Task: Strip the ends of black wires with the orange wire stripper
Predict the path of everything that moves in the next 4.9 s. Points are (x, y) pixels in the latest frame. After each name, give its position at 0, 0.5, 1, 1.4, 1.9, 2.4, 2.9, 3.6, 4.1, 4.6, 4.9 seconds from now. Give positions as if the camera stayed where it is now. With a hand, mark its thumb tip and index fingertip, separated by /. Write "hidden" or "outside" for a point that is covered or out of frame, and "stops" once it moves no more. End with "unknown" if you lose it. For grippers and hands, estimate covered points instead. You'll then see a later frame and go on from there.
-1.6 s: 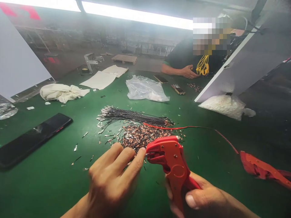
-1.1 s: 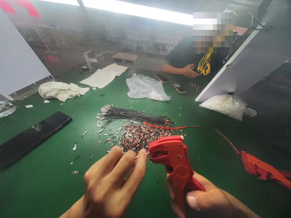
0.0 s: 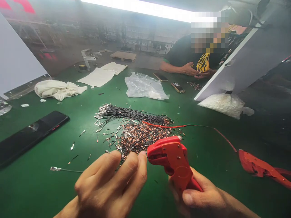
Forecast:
orange wire stripper: (181, 171) (184, 170) (183, 167) (181, 163) (179, 166) (177, 166) (178, 164) (180, 169) (181, 169) (180, 171) (180, 172)
black wires with metal terminals: (73, 171) (85, 163) (94, 158) (95, 162) (94, 160) (88, 164) (85, 167) (84, 167) (87, 170) (94, 165) (145, 153)
left hand: (131, 161)/(145, 157) (139, 156)/(145, 148) (138, 151)/(141, 153) (140, 152)/(143, 155) (139, 154)/(146, 156) (134, 152)/(144, 154) (136, 153)/(142, 155) (140, 164)/(146, 159) (137, 159)/(144, 154) (139, 155)/(144, 156) (140, 154)/(144, 158)
right hand: (189, 204)/(184, 206) (188, 196)/(185, 198) (185, 192)/(187, 197) (181, 180)/(180, 194) (181, 183)/(175, 195) (182, 182)/(172, 194) (186, 183)/(173, 192) (184, 188)/(174, 200) (186, 191)/(182, 207) (183, 189)/(184, 207) (187, 197)/(183, 213)

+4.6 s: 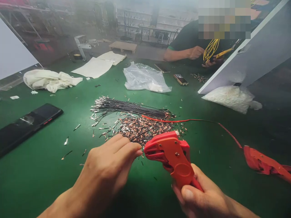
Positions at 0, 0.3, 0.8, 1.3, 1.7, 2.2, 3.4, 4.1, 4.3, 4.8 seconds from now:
black wires with metal terminals: (83, 165) (143, 151) (145, 150) (143, 150) hidden hidden (143, 155) (142, 154) (143, 152) (142, 150)
left hand: (136, 152)/(141, 153) (137, 152)/(142, 156) (135, 153)/(144, 154) (134, 153)/(143, 153) (135, 154)/(142, 155) (135, 152)/(141, 155) (121, 153)/(141, 157) (123, 154)/(141, 156) (123, 153)/(139, 156) (130, 153)/(140, 152)
right hand: (185, 192)/(185, 207) (191, 203)/(183, 216) (189, 196)/(183, 210) (189, 195)/(187, 217) (185, 195)/(187, 210) (187, 201)/(179, 213) (191, 204)/(188, 213) (187, 201)/(190, 211) (184, 198)/(184, 205) (179, 191)/(181, 205)

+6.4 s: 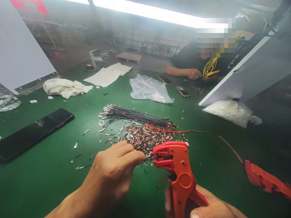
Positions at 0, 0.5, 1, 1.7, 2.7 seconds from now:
orange wire stripper: hidden (185, 182) (186, 186) (214, 168) (156, 194)
black wires with metal terminals: (88, 166) (90, 166) (91, 168) (84, 155) (96, 166)
left hand: (132, 157)/(143, 162) (133, 159)/(143, 165) (132, 159)/(142, 164) (133, 148)/(136, 148) (137, 150)/(137, 158)

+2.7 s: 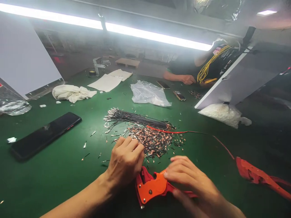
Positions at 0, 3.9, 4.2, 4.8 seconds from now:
black wires with metal terminals: (107, 161) (109, 167) (108, 163) (110, 152)
left hand: (141, 147)/(141, 154) (142, 152)/(142, 158) (142, 148)/(141, 154) (141, 145)/(143, 146)

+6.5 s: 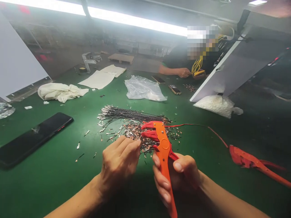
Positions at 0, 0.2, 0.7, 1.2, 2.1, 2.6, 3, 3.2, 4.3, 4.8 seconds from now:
black wires with metal terminals: hidden hidden (108, 167) (110, 165) (109, 165) (110, 165) (110, 165) (110, 165) hidden (137, 131)
left hand: (137, 147)/(142, 146) (141, 150)/(146, 151) (145, 154)/(149, 156) (144, 151)/(148, 150) (142, 152)/(146, 157) (144, 156)/(148, 162) (144, 156)/(148, 160) (144, 155)/(145, 161) (137, 144)/(139, 145) (126, 136)/(132, 132)
right hand: (175, 168)/(158, 167) (176, 172)/(158, 170) (172, 163)/(163, 170) (161, 144)/(160, 161) (170, 153)/(161, 171) (170, 154)/(166, 172) (164, 153)/(162, 173) (160, 150)/(161, 172) (164, 153)/(154, 162) (168, 171)/(157, 171)

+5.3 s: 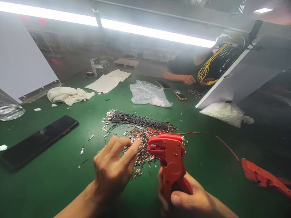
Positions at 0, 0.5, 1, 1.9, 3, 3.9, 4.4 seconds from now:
orange wire stripper: (174, 168) (173, 168) (175, 168) (173, 170) (199, 147) (182, 150) (176, 164)
black wires with metal terminals: (145, 144) (145, 146) (146, 147) (142, 149) (108, 160) (134, 151) (147, 147)
left hand: (132, 146)/(140, 141) (133, 148)/(143, 145) (132, 148)/(144, 148) (139, 148)/(144, 143) (146, 156)/(149, 156) (142, 153)/(148, 151) (135, 148)/(144, 148)
right hand: (176, 201)/(165, 196) (174, 200)/(164, 199) (175, 197)/(170, 199) (170, 189)/(171, 202) (179, 158)/(176, 154) (179, 177)/(168, 166) (177, 197)/(165, 185)

